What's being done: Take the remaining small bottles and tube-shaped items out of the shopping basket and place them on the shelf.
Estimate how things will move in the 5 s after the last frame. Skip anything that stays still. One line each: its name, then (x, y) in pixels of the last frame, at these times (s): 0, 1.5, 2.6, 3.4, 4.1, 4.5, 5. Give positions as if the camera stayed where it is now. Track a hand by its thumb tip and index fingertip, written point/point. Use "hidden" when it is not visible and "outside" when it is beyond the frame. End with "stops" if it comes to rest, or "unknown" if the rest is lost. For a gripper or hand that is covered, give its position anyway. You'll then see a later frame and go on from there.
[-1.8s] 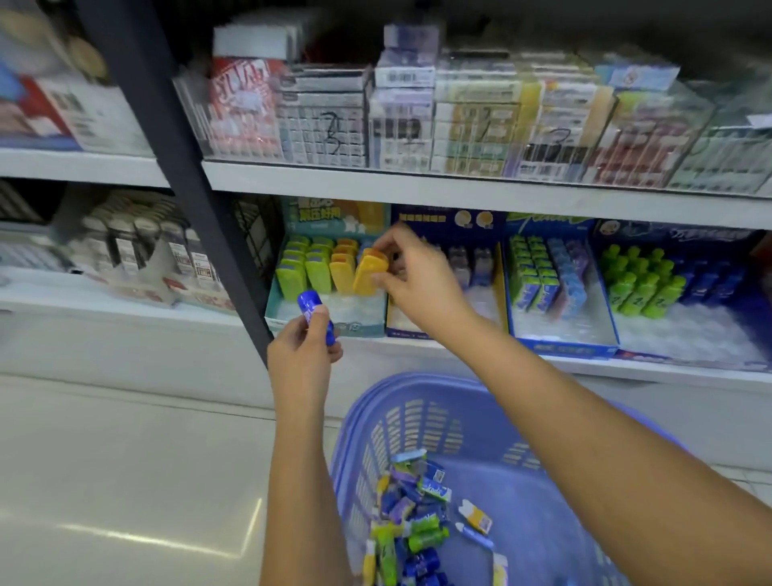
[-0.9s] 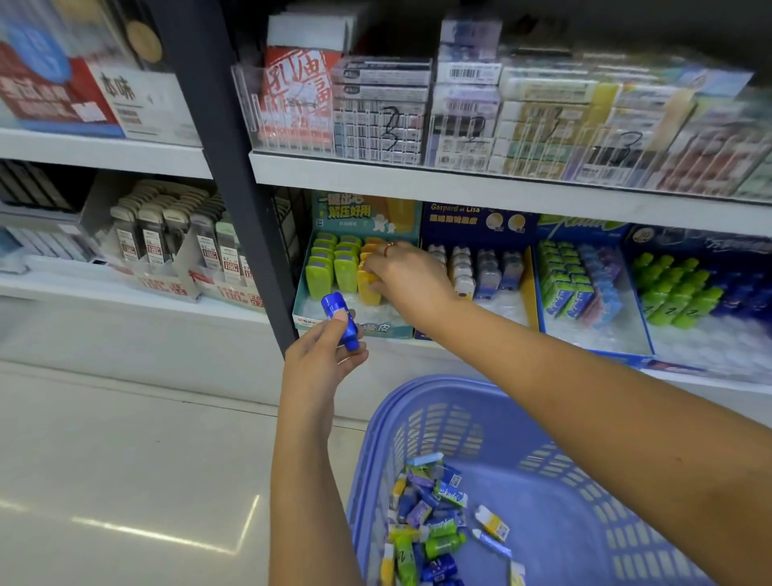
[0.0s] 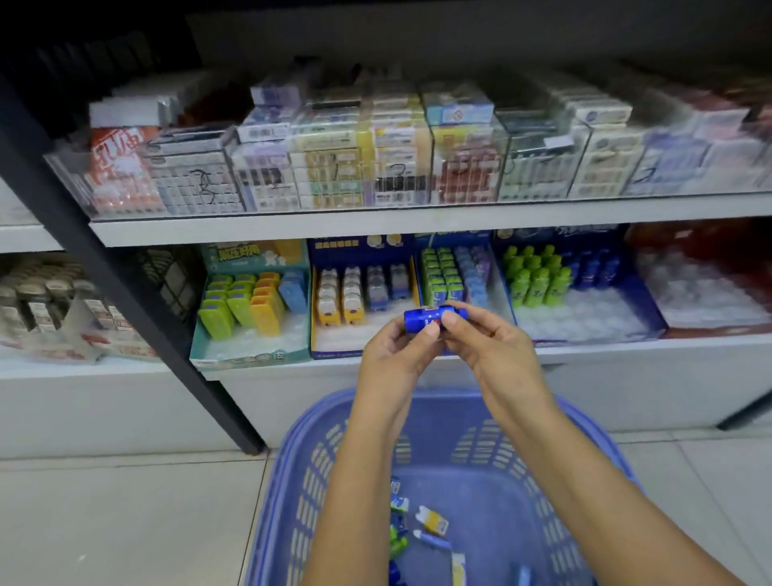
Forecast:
blue mini Pepsi bottle: (433, 319) (577, 285) stops
blue mini Pepsi bottle: hidden outside outside (532, 407) (576, 315) (583, 303) (601, 282)
blue mini Pepsi bottle: hidden outside outside (497, 412) (555, 325) (551, 321) (550, 331)
left hand: (435, 328)/(437, 314) (460, 417)/(459, 416) outside (498, 423)/(513, 435) (556, 328)/(550, 319) (555, 326)/(557, 317) (529, 330)/(548, 336)
right hand: (443, 317)/(441, 307) (519, 363)/(532, 354) outside (543, 418)/(514, 405) (568, 310)/(566, 303) (584, 293)/(583, 284) (602, 276)/(600, 261)

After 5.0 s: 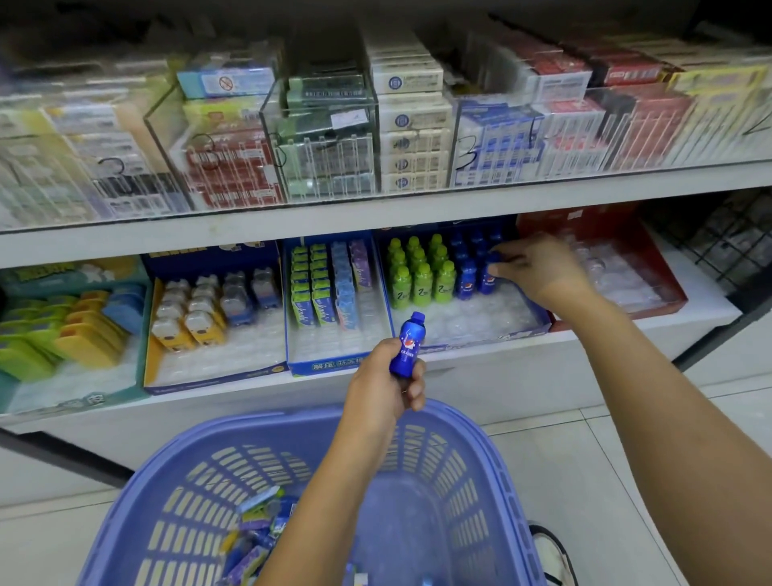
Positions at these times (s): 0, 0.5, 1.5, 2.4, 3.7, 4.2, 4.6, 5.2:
blue mini Pepsi bottle: (409, 346) (410, 336) (512, 270) (504, 277) stops
light blue flat eraser case: outside outside outside outside (312, 459) (264, 340) (139, 339) (109, 330)
light blue flat eraser case: outside outside outside outside (307, 477) (224, 395) (90, 381) (36, 397)
left hand: (398, 341)/(419, 346) (402, 334)/(431, 328) (439, 377)/(439, 324) outside/(316, 557) (292, 477)/(298, 473) (208, 397)/(214, 388) (76, 376)/(84, 370) (19, 400)/(26, 383)
right hand: (489, 267)/(490, 249) (483, 260)/(491, 246) (515, 265)/(512, 247) (386, 563)/(360, 522) (305, 473)/(308, 473) (277, 325)/(266, 333) (171, 323)/(150, 299) (126, 317)/(110, 297)

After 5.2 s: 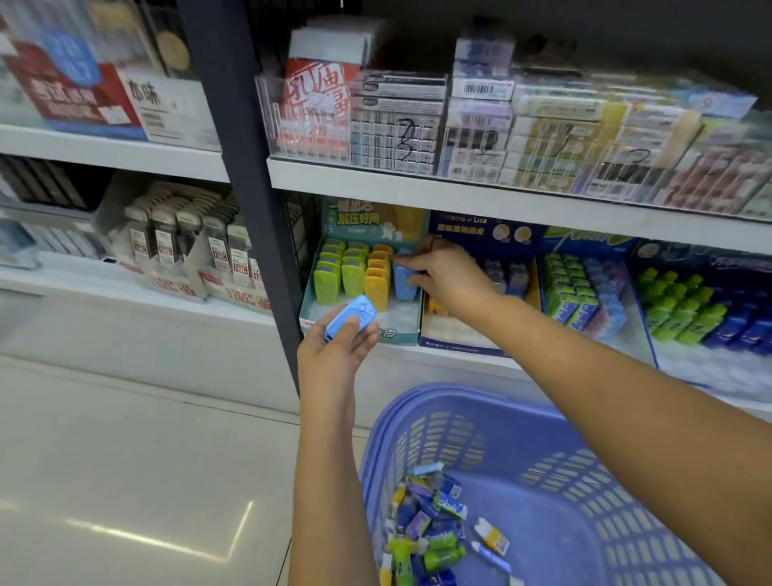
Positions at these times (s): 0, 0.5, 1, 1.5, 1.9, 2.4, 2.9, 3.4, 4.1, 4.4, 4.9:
light blue flat eraser case: (350, 318) (353, 312) (406, 277) (402, 293) stops
blue eraser with clear cap: hidden hidden hidden hidden hidden hidden hidden (464, 547) (538, 479) (573, 341) (518, 293)
blue eraser with clear cap: hidden hidden hidden hidden hidden hidden hidden hidden (500, 445) (501, 344) (480, 329)
left hand: (353, 316)/(353, 305) (343, 312)/(354, 299) (394, 323)/(387, 300) (396, 334)/(389, 312) (397, 336)/(390, 313) (439, 440)/(438, 460) (427, 511)/(425, 492) (435, 505)/(437, 486) (511, 437)/(524, 431) (504, 345)/(513, 341) (493, 335)/(480, 322)
right hand: (410, 274)/(395, 254) (412, 279)/(396, 247) (419, 272)/(410, 252) (415, 284)/(402, 268) (425, 283)/(410, 273) (482, 455)/(470, 431) (459, 535)/(447, 521) (477, 535)/(469, 534) (545, 488)/(526, 462) (582, 338)/(576, 318) (523, 289)/(521, 277)

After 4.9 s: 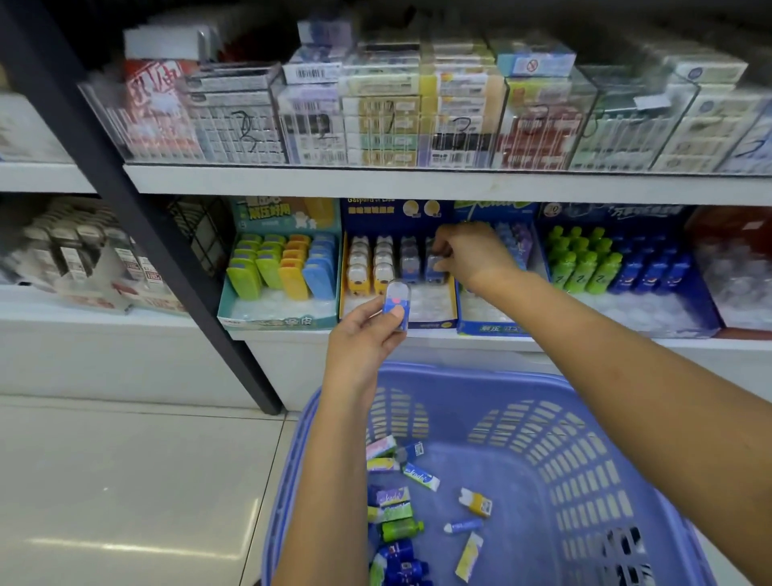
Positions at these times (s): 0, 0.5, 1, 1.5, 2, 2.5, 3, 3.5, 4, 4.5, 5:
blue eraser with clear cap: (397, 304) (401, 294) (437, 274) (436, 276) (435, 278) (435, 278) (435, 278) (435, 278) hidden hidden hidden
blue eraser with clear cap: (411, 452) (411, 452) (411, 452) (411, 452) (411, 452) (407, 451) (439, 489) (446, 420) (419, 276) (409, 278) (409, 278)
blue eraser with clear cap: hidden hidden hidden hidden hidden hidden hidden (417, 431) (384, 332) (377, 316) (392, 307)
left hand: (399, 309)/(387, 298) (403, 304)/(396, 285) (423, 334)/(420, 304) (421, 334)/(420, 305) (407, 335)/(410, 342) (373, 486)/(369, 473) (386, 485)/(373, 476) (427, 423)/(423, 429) (378, 331)/(387, 330) (367, 318)/(370, 310) (384, 312)/(382, 295)
right hand: (438, 261)/(437, 249) (404, 265)/(396, 259) (438, 268)/(434, 255) (437, 266)/(437, 259) (431, 291)/(428, 265) (427, 463)/(408, 435) (444, 484)/(444, 474) (458, 418)/(449, 405) (422, 279)/(418, 257) (407, 274)/(407, 257) (401, 292)/(385, 289)

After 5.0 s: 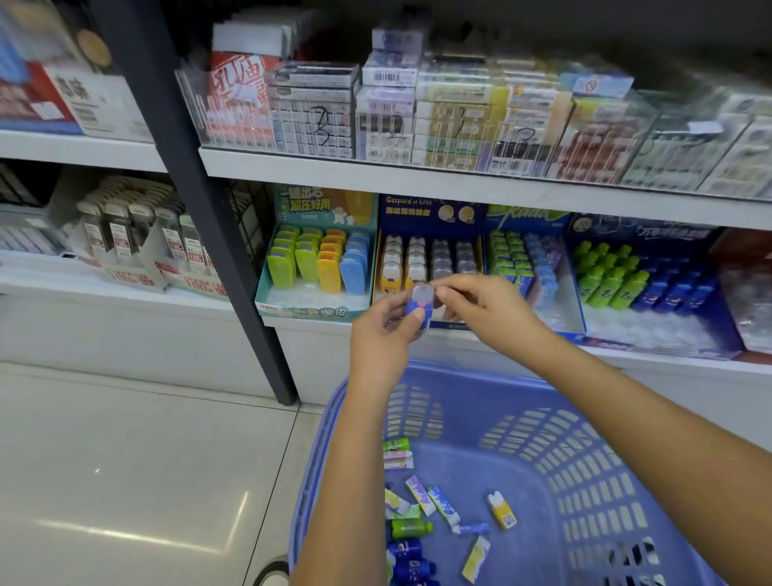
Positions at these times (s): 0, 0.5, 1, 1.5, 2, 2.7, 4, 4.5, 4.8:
blue eraser with clear cap: (420, 307) (466, 283) (468, 289) (470, 287) (466, 290) stops
purple Kada stick eraser: (420, 494) (420, 494) (420, 494) (420, 494) (420, 494) (420, 494) (468, 443) (599, 264) (574, 263)
purple Kada stick eraser: (397, 501) (397, 501) (397, 501) (397, 501) (397, 501) (397, 501) (440, 441) (508, 354) (526, 359)
left hand: (420, 308)/(419, 292) (440, 335)/(429, 302) (431, 333)/(428, 305) (429, 336)/(429, 308) (430, 334)/(429, 306) (407, 449)/(411, 459) (441, 426)/(452, 448) (512, 352)/(517, 365) (529, 362)/(533, 362)
right hand: (438, 291)/(422, 287) (468, 280)/(466, 264) (468, 282)/(463, 264) (472, 279)/(469, 265) (470, 286)/(469, 275) (456, 456)/(438, 439) (467, 451)/(463, 437) (595, 257)/(591, 248) (572, 253)/(572, 247)

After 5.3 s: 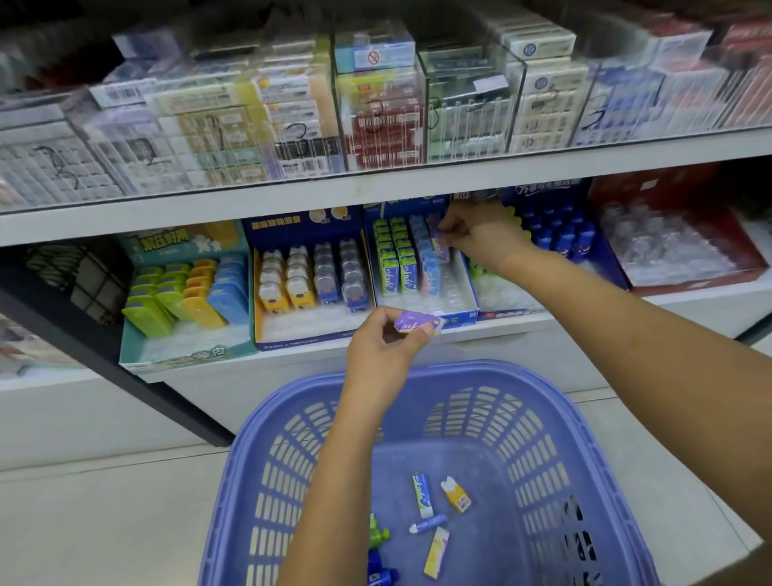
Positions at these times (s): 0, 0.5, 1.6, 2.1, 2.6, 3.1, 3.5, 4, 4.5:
purple Kada stick eraser: (419, 323) (421, 303) (448, 251) stops
yellow eraser with clear cap: (456, 494) (456, 494) (456, 494) (456, 494) (456, 494) (456, 490) (456, 486) (456, 481) (387, 324)
orange flat eraser case: outside outside outside outside outside outside outside (408, 585) (350, 365)
left hand: (431, 322)/(419, 326) (424, 309)/(421, 300) (445, 337)/(430, 293) (441, 339)/(433, 300) (373, 473)/(378, 469) (327, 511)/(327, 502) (394, 539)/(376, 548) (412, 579)/outside (344, 367)/(358, 377)
right hand: (446, 235)/(446, 229) (427, 241)/(433, 239) (450, 238)/(445, 227) (446, 249)/(442, 239) (450, 491)/(441, 459) (446, 519)/(428, 479) (442, 506)/(446, 506) (443, 486)/(446, 490) (381, 313)/(380, 306)

